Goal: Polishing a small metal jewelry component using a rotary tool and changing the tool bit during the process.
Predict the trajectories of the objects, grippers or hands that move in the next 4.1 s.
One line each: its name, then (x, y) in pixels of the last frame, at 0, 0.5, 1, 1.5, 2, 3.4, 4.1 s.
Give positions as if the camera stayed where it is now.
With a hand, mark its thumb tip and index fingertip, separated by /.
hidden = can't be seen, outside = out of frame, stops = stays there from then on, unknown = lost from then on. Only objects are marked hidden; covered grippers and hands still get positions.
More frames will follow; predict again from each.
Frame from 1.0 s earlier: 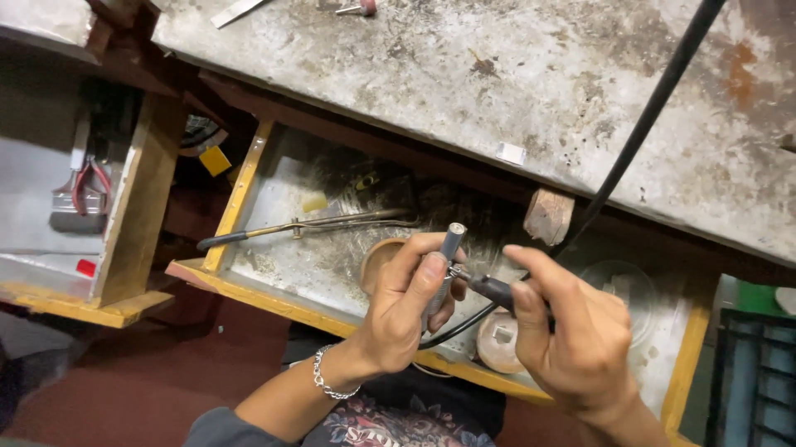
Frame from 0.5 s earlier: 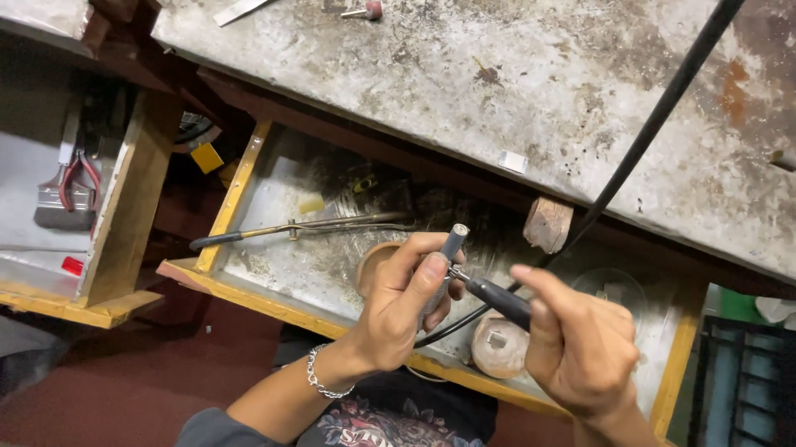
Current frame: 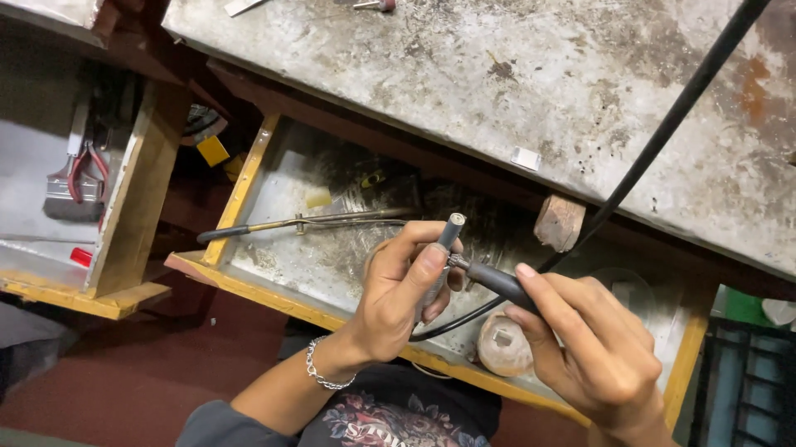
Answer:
rotary tool handpiece with sanding bit and flex shaft: (437, 273) (431, 270) (436, 273) (435, 271) (443, 274) (442, 279) (452, 285)
chuck key with black handle: (507, 287) (502, 289) (513, 299) (514, 290) (545, 300) (541, 305) (530, 324)
left hand: (440, 254)/(460, 252) (433, 246)/(452, 244) (438, 250)/(458, 249) (435, 247)/(456, 247) (439, 247)/(463, 251) (443, 254)/(464, 273) (450, 266)/(467, 286)
right hand: (519, 307)/(529, 272) (509, 304)/(514, 280) (502, 322)/(529, 288) (503, 315)/(537, 270) (542, 313)/(560, 288) (532, 313)/(563, 324) (513, 339)/(527, 296)

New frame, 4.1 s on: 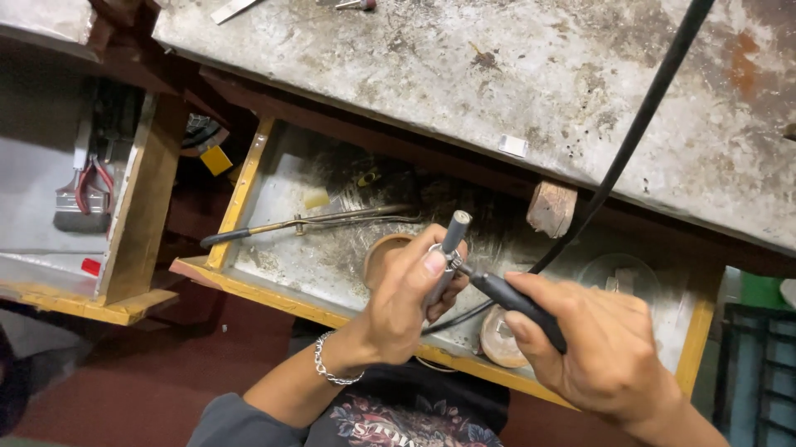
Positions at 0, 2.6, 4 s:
rotary tool handpiece with sanding bit and flex shaft: (444, 272) (358, 307) (594, 438)
chuck key with black handle: (516, 302) (745, 168) (745, 168)
left hand: (440, 252)/(460, 273) (327, 250)/(376, 300) (573, 426)/(597, 385)

